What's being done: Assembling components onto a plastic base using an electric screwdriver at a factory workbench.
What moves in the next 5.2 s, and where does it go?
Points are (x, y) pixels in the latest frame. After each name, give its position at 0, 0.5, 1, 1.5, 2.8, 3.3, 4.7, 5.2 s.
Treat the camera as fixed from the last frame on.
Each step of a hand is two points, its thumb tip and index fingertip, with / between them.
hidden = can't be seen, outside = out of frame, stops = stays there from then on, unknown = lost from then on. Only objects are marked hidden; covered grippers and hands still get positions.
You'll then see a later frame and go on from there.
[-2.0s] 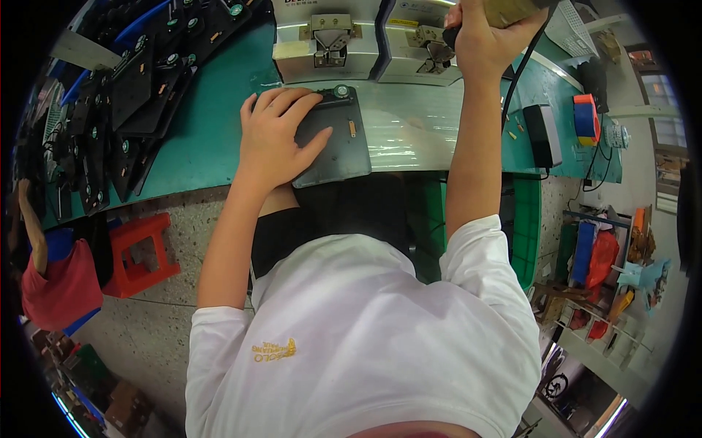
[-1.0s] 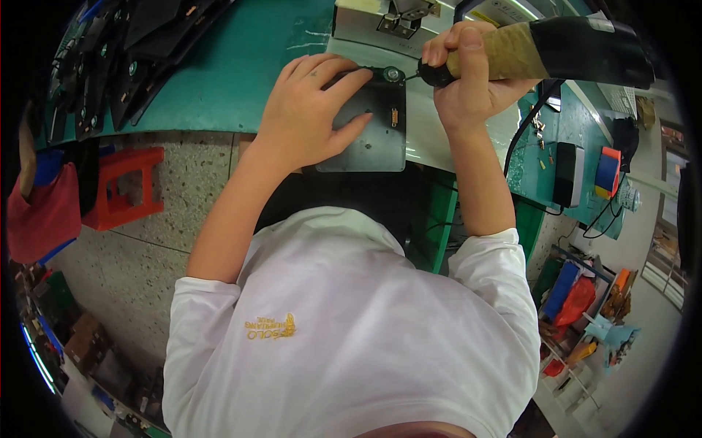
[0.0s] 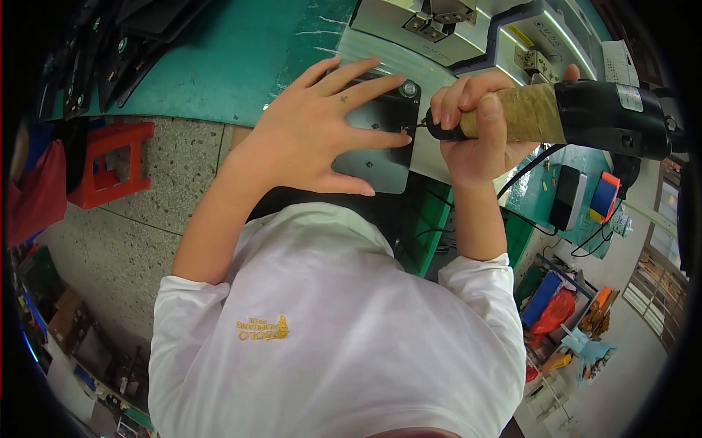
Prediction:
electric screwdriver with taped grip: (554, 113) (539, 110) (521, 120) (509, 123) (640, 121) (630, 98) (569, 172) (559, 177)
black plastic base plate: (375, 131) (373, 127) (373, 129) (369, 124) (389, 101) (390, 102) (386, 118) (385, 123)
left hand: (369, 187)/(398, 141) (368, 185)/(398, 141) (369, 177)/(399, 142) (369, 180)/(399, 137) (391, 151)/(414, 106) (389, 152)/(413, 108) (398, 133)/(414, 104) (402, 141)/(409, 106)
right hand: (485, 96)/(496, 81) (469, 91)/(560, 62) (430, 98)/(518, 60) (428, 90)/(542, 71) (594, 64)/(636, 94) (589, 56)/(634, 86) (523, 133)/(520, 118) (507, 143)/(515, 119)

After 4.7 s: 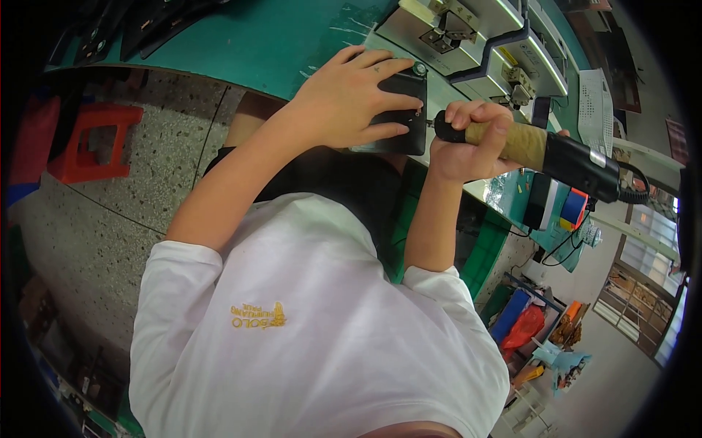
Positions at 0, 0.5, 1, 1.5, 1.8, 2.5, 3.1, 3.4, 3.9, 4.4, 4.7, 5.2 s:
electric screwdriver with taped grip: (544, 151) (537, 150) (539, 150) (540, 151) (543, 148) (541, 142) (539, 133) (536, 132) (533, 127) (519, 114) (615, 100) (570, 42)
left hand: (400, 126)/(415, 103) (403, 132)/(411, 104) (405, 130)/(414, 104) (398, 130)/(411, 105) (390, 124)/(397, 110) (392, 128)/(398, 105) (391, 124)/(393, 99) stops
right hand: (508, 121)/(505, 112) (497, 124)/(502, 109) (493, 120)/(558, 124) (496, 126)/(531, 109) (510, 124)/(483, 110) (503, 120)/(478, 106) (496, 99)/(527, 104) (490, 97)/(509, 102) (486, 95)/(519, 104) (467, 78)/(517, 95) (564, 37)/(603, 75) outside/(574, 27)

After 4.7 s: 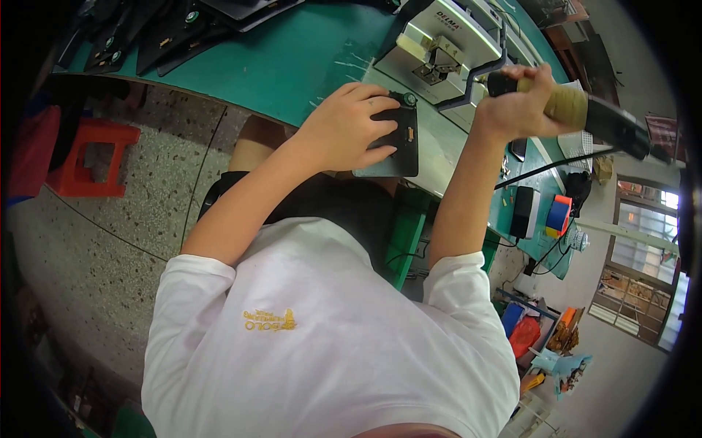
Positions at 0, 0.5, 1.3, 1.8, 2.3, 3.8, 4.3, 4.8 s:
electric screwdriver with taped grip: (584, 111) (542, 66) (533, 114) (529, 112) hidden (525, 70) (504, 80) (478, 81)
black plastic base plate: (391, 136) (391, 136) (383, 147) (382, 153) stops
left hand: (388, 146)/(391, 126) (388, 146)/(390, 126) (383, 151)/(382, 138) stops
right hand: (536, 63)/(572, 90) (491, 34)/(546, 51) (493, 93)/(533, 90) (486, 90)/(534, 91) unknown

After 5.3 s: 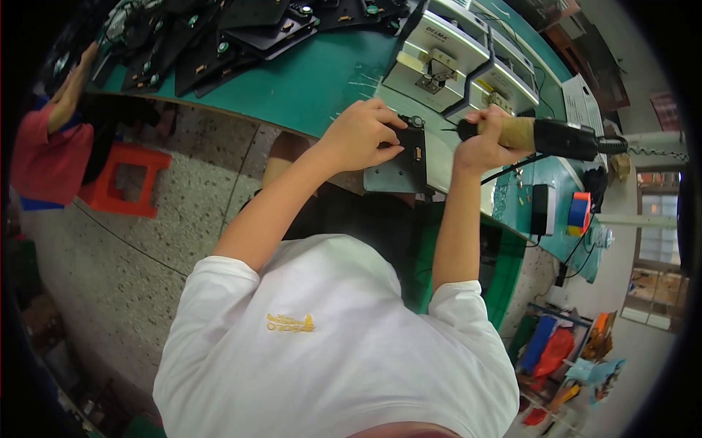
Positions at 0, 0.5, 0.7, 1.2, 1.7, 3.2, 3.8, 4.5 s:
electric screwdriver with taped grip: (533, 135) (550, 177) (545, 166) (544, 165) (539, 172) (534, 158) (534, 160) (541, 176)
black plastic base plate: (397, 155) (395, 153) (396, 150) (394, 138) (321, 78) stops
black plastic base plate: hidden hidden hidden hidden hidden (357, 115) (401, 135) (396, 140)
left hand: (397, 150)/(392, 144) (392, 140)/(391, 133) (378, 125)/(368, 119) (372, 140)/(375, 148) (301, 87)/(287, 92) (359, 147)/(344, 81) (405, 164)/(403, 105) (375, 170)/(419, 104)
right hand: (490, 104)/(521, 119) (509, 163)/(520, 156) (503, 152)/(512, 151) (503, 152)/(510, 154) (499, 159)/(508, 159) (497, 152)/(503, 153) (494, 155)/(504, 153) (508, 164)/(520, 167)

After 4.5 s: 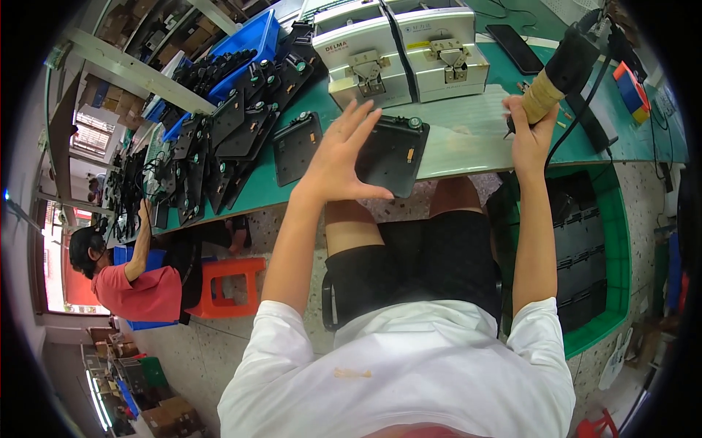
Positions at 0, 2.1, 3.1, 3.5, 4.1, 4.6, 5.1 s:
electric screwdriver with taped grip: (552, 81) (460, 49) (429, 63) (435, 61) (431, 47) (416, 45) (432, 50)
black plastic base plate: (387, 155) (402, 145) (404, 144) (406, 149) (406, 147) stops
left hand: (390, 193)/(380, 110) (399, 166)/(405, 136) (402, 170)/(418, 134) (402, 179)/(420, 140) (406, 177)/(422, 141) (402, 179)/(422, 139) (407, 174)/(419, 140)
right hand: (510, 97)/(529, 90) outside (399, 59)/(419, 38) (406, 73)/(417, 54) (398, 65)/(408, 81) (393, 67)/(409, 82) (399, 80)/(413, 89)

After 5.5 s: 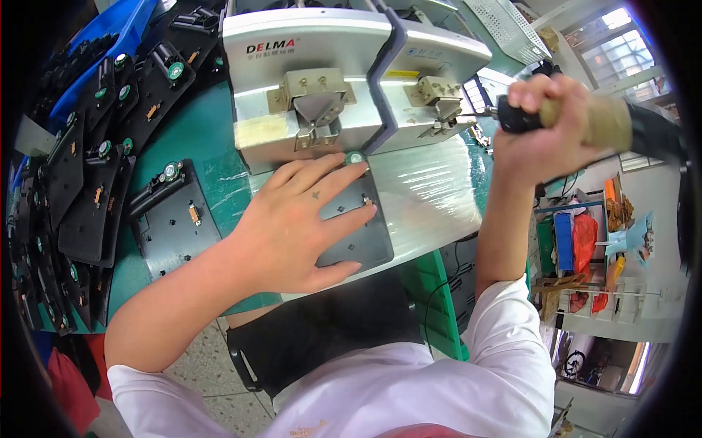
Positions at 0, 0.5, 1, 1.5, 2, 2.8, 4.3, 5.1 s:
electric screwdriver with taped grip: (625, 125) (570, 62) (582, 72) (554, 133) (489, 158) (498, 178) (537, 37) (506, 88)
black plastic base plate: (346, 214) (346, 211) (344, 212) (341, 213) (345, 217) (344, 219) (314, 236) (321, 262)
right hand: (569, 87)/(570, 85) (509, 53)/(543, 55) (519, 57)/(539, 56) (526, 127)/(492, 131) (443, 176)/(423, 178) (406, 213)/(408, 189) (421, 50)/(394, 76) (406, 87)/(396, 129)

